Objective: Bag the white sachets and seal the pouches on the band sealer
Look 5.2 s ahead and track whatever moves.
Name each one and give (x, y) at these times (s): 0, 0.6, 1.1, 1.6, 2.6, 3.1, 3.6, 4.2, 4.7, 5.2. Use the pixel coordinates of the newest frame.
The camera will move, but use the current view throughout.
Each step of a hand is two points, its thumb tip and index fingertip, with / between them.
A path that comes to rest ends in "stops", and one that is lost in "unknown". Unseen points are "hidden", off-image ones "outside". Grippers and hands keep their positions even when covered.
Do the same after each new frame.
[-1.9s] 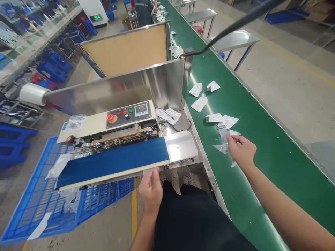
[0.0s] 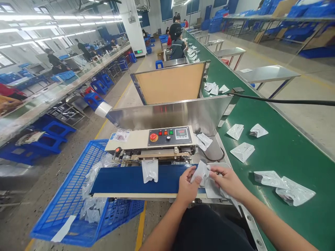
white pouch: (200, 173) (191, 170) (141, 173) (141, 173) (141, 173) hidden hidden hidden hidden hidden
white pouch: (214, 188) (214, 183) (187, 180) (206, 176) (173, 176) (173, 176) (173, 176) (173, 176) hidden hidden
white pouch: (269, 179) (269, 179) (269, 179) (269, 179) (269, 179) hidden outside outside (264, 217) (201, 183)
white pouch: (296, 192) (296, 192) (296, 192) (296, 192) (296, 192) outside outside hidden hidden (219, 202)
white pouch: (242, 151) (242, 151) (242, 151) (242, 151) (242, 151) (242, 151) (242, 151) (260, 179) (276, 205) (192, 169)
left hand: (199, 175)/(199, 169) (185, 158)/(187, 167) (191, 175)/(193, 172) (197, 164)/(198, 172) (160, 179)/(155, 172) (195, 199)/(191, 191) (213, 206)/(208, 198) (190, 210)/(187, 203) (216, 196)/(213, 186) (195, 167)/(195, 166)
right hand: (207, 170)/(206, 171) (195, 160)/(202, 166) (191, 159)/(189, 154) (209, 164)/(212, 169) (313, 236)/(315, 229) outside outside unknown

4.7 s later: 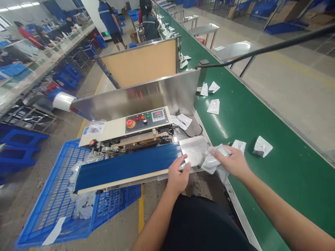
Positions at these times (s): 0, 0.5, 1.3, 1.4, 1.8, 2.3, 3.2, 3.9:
white pouch: (210, 164) (170, 153) (176, 147) (173, 148) (159, 154) (173, 143) (172, 146) (139, 155)
white pouch: hidden (193, 168) (192, 158) (190, 159) (177, 164) (193, 160) (191, 154) (171, 151)
white pouch: (220, 152) (176, 148) (171, 147) (167, 148) (147, 152) (147, 152) (147, 152) hidden
left hand: (190, 164)/(188, 157) (173, 144)/(173, 145) (168, 139)/(170, 144) (162, 140)/(165, 145) (164, 151)/(165, 148) (173, 144)/(177, 147) (170, 140)/(170, 149) (169, 151)/(174, 148)
right hand: (210, 152)/(213, 155) (185, 144)/(183, 142) (178, 141)/(182, 141) unknown

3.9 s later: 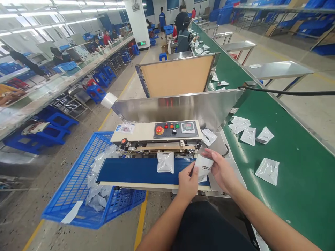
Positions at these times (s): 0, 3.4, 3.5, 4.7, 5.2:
white pouch: hidden hidden hidden (220, 172) (207, 171)
white pouch: hidden hidden hidden (238, 177) (223, 175)
white pouch: (267, 171) hidden hidden (208, 160) (186, 161)
left hand: (200, 167)/(203, 165) (215, 203)/(207, 199) (214, 203)/(206, 199) (203, 154)/(203, 160) (176, 155)/(176, 158)

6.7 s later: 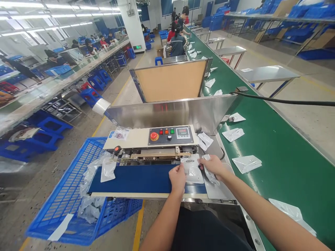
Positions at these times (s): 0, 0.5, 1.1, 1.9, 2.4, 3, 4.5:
white pouch: (192, 169) (166, 170) (166, 170) hidden hidden hidden hidden
white pouch: (210, 174) (198, 176) (203, 171) (170, 174) (170, 174) hidden hidden
bunch of white pouches: (292, 216) (292, 216) (292, 216) (292, 216) (292, 216) outside outside
left hand: (185, 161)/(186, 171) (199, 179)/(199, 176) (195, 162)/(196, 170) (156, 168)/(154, 162) (231, 204)/(221, 195) (301, 250)/(278, 235) outside
right hand: (198, 160)/(201, 165) (192, 166)/(192, 163) (204, 161)/(213, 163) (289, 250)/outside outside outside outside

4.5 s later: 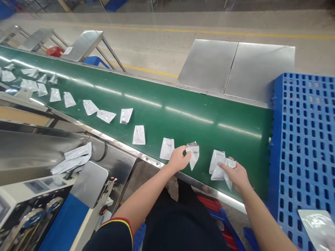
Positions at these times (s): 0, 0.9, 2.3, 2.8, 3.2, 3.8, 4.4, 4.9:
bunch of white pouches: (221, 167) (175, 171) (76, 168) (85, 164) stops
white pouch: (139, 135) (139, 135) (139, 135) (139, 135) (170, 161) (159, 137) (92, 190) outside
white pouch: (126, 116) (126, 116) (126, 116) (126, 116) (126, 116) (152, 145) (106, 170) outside
white pouch: (106, 116) (106, 116) (106, 116) (106, 116) (106, 116) (106, 116) (129, 137) (102, 196)
left hand: (189, 152)/(192, 151) (178, 158)/(179, 156) outside/(42, 245) (58, 243)/(68, 228) (101, 217)/(110, 207) outside/(108, 240) outside/(76, 237) (38, 243)/(62, 222)
right hand: (221, 163)/(226, 161) (179, 162)/(183, 155) (98, 161)/(96, 145) (154, 140)/(152, 135) (174, 145)/(179, 144) (159, 139)/(159, 139) (98, 163)/(110, 156) (59, 226)/(72, 211)

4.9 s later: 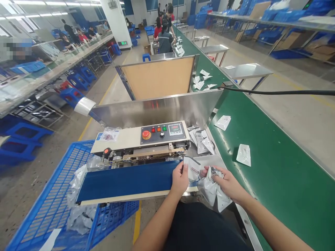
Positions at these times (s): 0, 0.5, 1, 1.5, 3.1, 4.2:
white pouch: (223, 199) (223, 194) (220, 174) (213, 179) (211, 174) (193, 172)
white pouch: (208, 188) (206, 185) (207, 171) (198, 175) (193, 163) (141, 171)
white pouch: (193, 169) (195, 170) (193, 164) (171, 168) (171, 168) hidden
left hand: (187, 163)/(190, 163) (193, 170)/(193, 168) (191, 156)/(190, 161) (164, 165)/(162, 164) (187, 155)/(188, 164) (190, 168)/(194, 170)
right hand: (209, 173)/(203, 168) (200, 168)/(202, 171) (199, 157)/(202, 159) (193, 157)/(194, 160) (194, 158)/(199, 155) (195, 161)/(192, 157)

